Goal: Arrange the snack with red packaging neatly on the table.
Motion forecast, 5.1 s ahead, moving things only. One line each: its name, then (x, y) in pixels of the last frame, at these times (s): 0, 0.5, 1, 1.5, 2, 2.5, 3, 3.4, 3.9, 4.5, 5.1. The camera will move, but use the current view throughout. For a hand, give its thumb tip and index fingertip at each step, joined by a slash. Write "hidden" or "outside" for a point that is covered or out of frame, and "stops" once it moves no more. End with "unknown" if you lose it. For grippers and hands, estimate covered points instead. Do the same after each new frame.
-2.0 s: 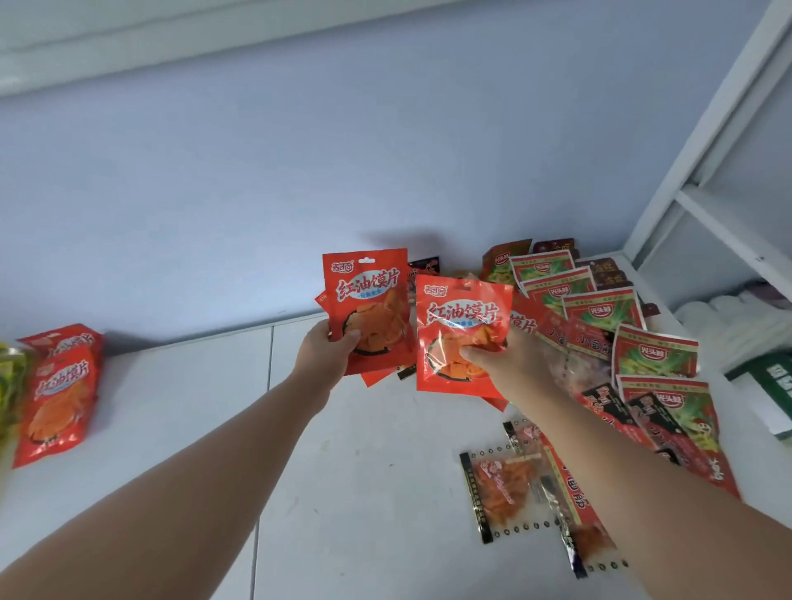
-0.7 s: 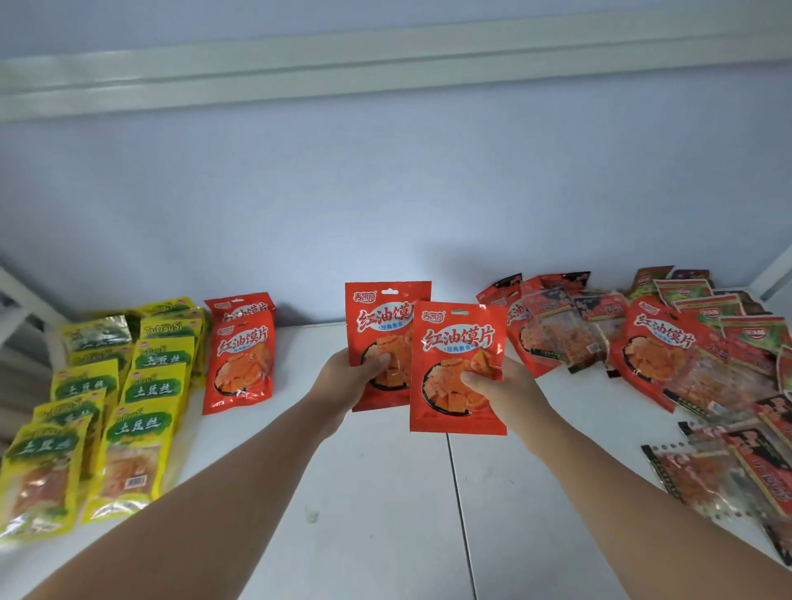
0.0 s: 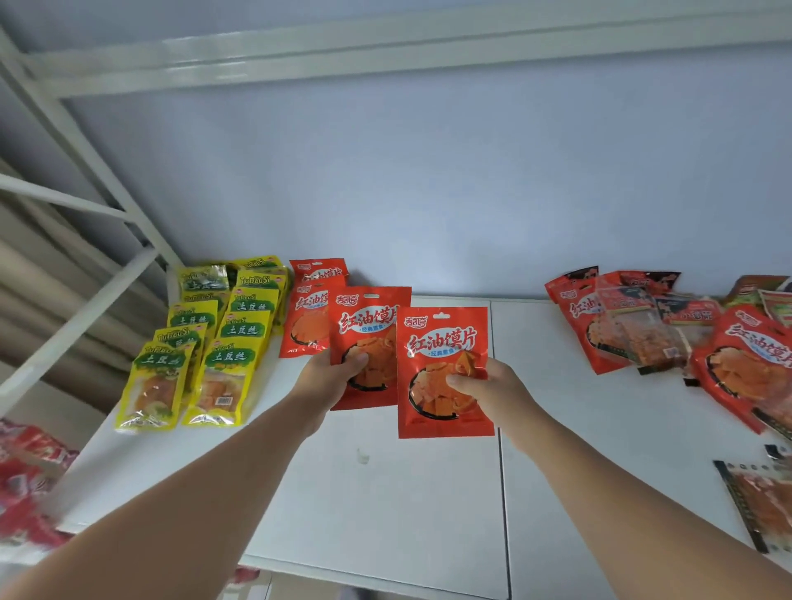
red snack bag: (369, 346) (306, 343) (311, 331) (311, 300) stops
red snack bag: (444, 371) (357, 365) (346, 360) (313, 359) (305, 355) stops
left hand: (368, 349)/(361, 344) (302, 344)/(296, 335) (307, 331)/(300, 332) (275, 314)/(284, 334) (277, 321)/(279, 321) (274, 321)/(277, 313) (287, 355)/(293, 353) (341, 390)/(347, 388) (486, 472)/(492, 473) (532, 443)/(540, 454) (562, 357)/(564, 366)
right hand: (444, 368)/(445, 361) (348, 360)/(354, 353) (334, 357)/(342, 349) (309, 356)/(317, 355) (305, 350)/(324, 351) (314, 349)/(323, 356) (347, 369)/(363, 365) (421, 409)/(435, 404) (614, 530)/(619, 522) (692, 524)/(690, 517) (761, 382)/(772, 401)

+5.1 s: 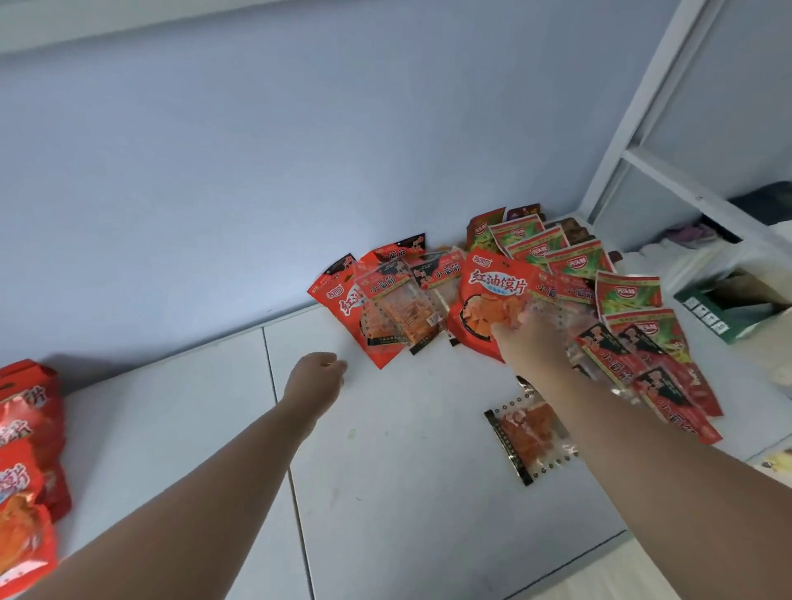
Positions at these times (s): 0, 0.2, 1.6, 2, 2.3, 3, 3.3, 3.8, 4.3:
red snack bag: (356, 314) (356, 314) (296, 312) (286, 322) (285, 346) (192, 475) (106, 512) outside outside
red snack bag: (494, 304) (489, 305) (439, 305) (397, 320) (364, 353) (276, 484) (195, 527) (68, 598) (37, 597)
left hand: (337, 372)/(342, 381) (349, 339)/(341, 344) (296, 318)/(297, 316) (278, 326)/(275, 330) (280, 358)/(277, 356) (198, 508)/(201, 506) (99, 561)/(105, 553) outside outside
right hand: (497, 326)/(510, 338) (485, 308)/(512, 305) (442, 306)/(455, 288) (397, 327)/(404, 317) (365, 371)/(365, 357) (278, 516)/(278, 489) (174, 571)/(185, 538) outside outside/(28, 592)

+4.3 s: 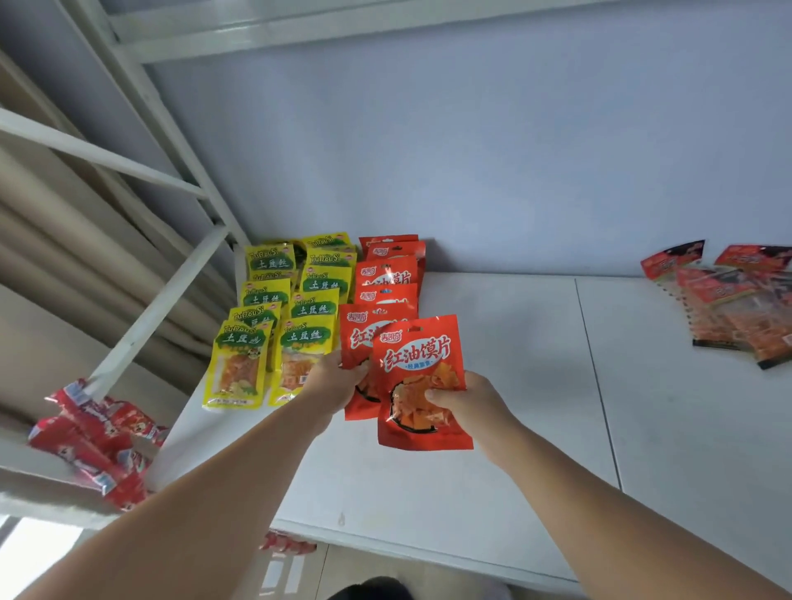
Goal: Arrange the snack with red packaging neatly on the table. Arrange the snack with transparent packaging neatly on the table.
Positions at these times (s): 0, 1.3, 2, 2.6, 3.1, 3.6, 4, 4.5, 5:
red snack bag: (371, 359) (376, 311) stops
red snack bag: (422, 382) (366, 374) (377, 365) stops
clear snack packet with red header: (712, 307) (712, 307) (712, 307) (712, 307) (712, 307) (712, 307) (712, 307) (712, 307) (726, 291)
clear snack packet with red header: (755, 319) (755, 319) (755, 319) (755, 319) (755, 319) (755, 319) (755, 319) (755, 319) (748, 305)
left hand: (368, 361)/(365, 359) (339, 332)/(341, 330) (417, 353)/(428, 351) (618, 473)/(632, 471) (661, 472)/(676, 471) (727, 435)/(737, 443) (727, 347)/(727, 346) (700, 309)/(712, 311) (734, 293)/(740, 309)
right hand: (422, 387)/(425, 375) (366, 377)/(396, 373) (489, 407)/(498, 409) (754, 580)/(745, 577) outside outside outside outside/(791, 313) (775, 314)/(775, 296)

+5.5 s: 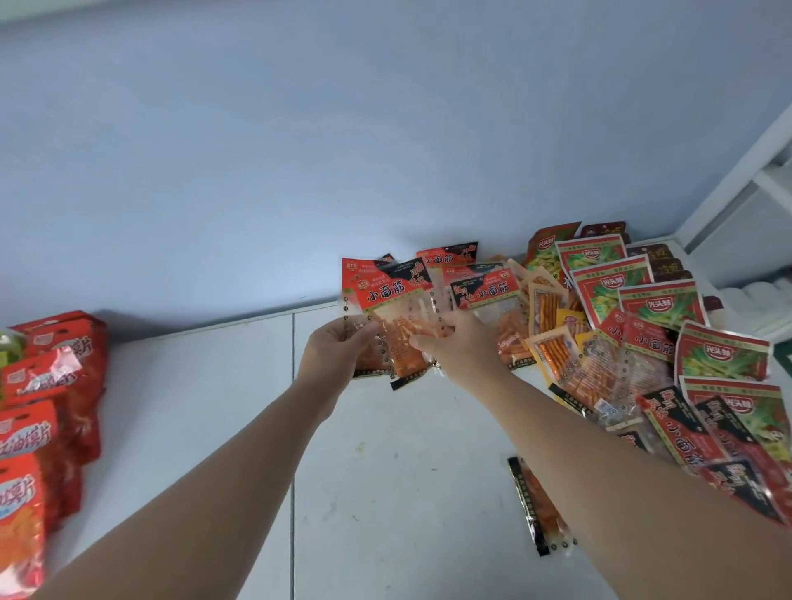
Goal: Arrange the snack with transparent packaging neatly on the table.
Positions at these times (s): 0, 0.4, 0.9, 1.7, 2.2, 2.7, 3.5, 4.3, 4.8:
clear snack packet with red header: (369, 317) (284, 346) (175, 362) (166, 320) (148, 317) stops
clear snack packet with red header: (406, 322) (340, 349) (230, 371) (174, 361) (163, 368) (155, 367) stops
left hand: (376, 324)/(379, 328) (289, 380)/(293, 361) (160, 388)/(165, 381) (127, 346)/(131, 339) (106, 359)/(132, 336) (116, 367)/(127, 339) (151, 410)/(161, 396) (317, 487)/(320, 494) (333, 423)/(340, 422)
right hand: (410, 336)/(431, 320) (341, 369)/(359, 367) (221, 394)/(235, 393) (177, 375)/(190, 369) (167, 377)/(182, 376) (154, 372)/(192, 348) (203, 412)/(222, 406) (431, 493)/(434, 484) (452, 434)/(456, 421)

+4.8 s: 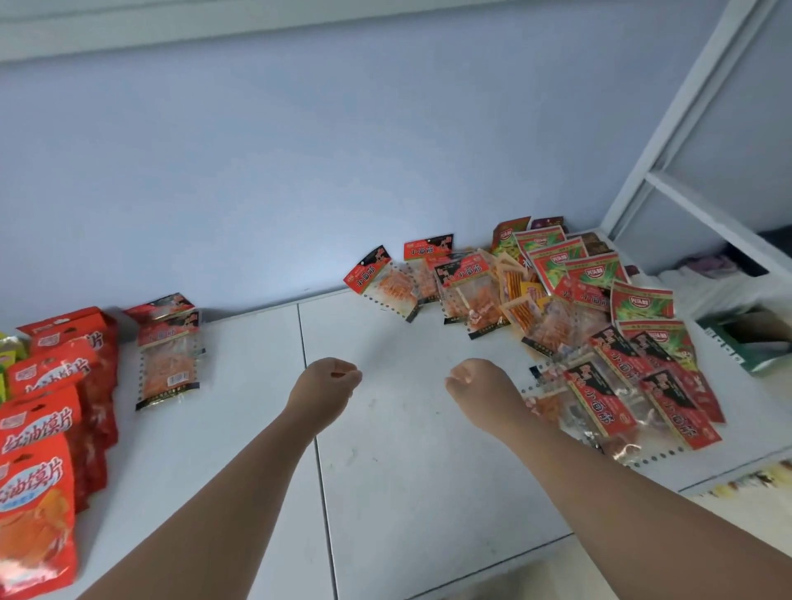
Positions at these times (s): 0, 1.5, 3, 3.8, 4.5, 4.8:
clear snack packet with red header: (386, 283) (376, 277) (373, 324) (222, 356) (141, 386) (169, 390)
clear snack packet with red header: (474, 294) (469, 291) (428, 375) (305, 452) (189, 399) (166, 402)
left hand: (354, 375)/(358, 375) (383, 292)/(378, 292) (383, 342)/(381, 348) (229, 383)/(239, 372) (134, 396)/(137, 395) (163, 399)/(162, 398)
right hand: (452, 377)/(453, 371) (458, 302)/(481, 293) (431, 386)/(438, 389) (330, 449)/(334, 437) (238, 403)/(240, 397) (216, 413)/(219, 407)

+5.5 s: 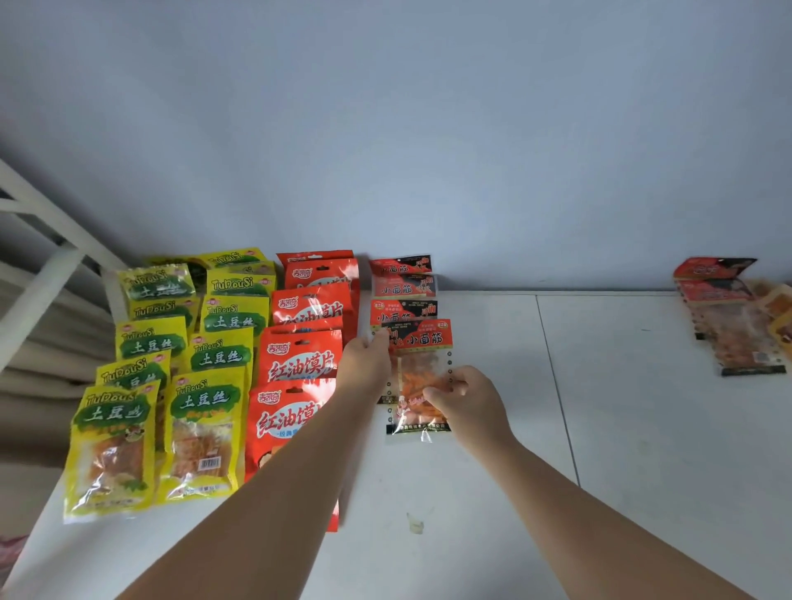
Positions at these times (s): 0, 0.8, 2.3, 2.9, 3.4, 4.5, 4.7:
clear snack packet with red header: (420, 376) (407, 382) (430, 393) stops
clear snack packet with red header: outside outside outside outside outside outside (780, 434)
left hand: (377, 331)/(386, 354) (392, 354)/(388, 341) outside outside outside outside (759, 464)/(753, 454)
right hand: (428, 391)/(436, 384) (430, 392)/(450, 382) outside outside outside outside (785, 468)/outside

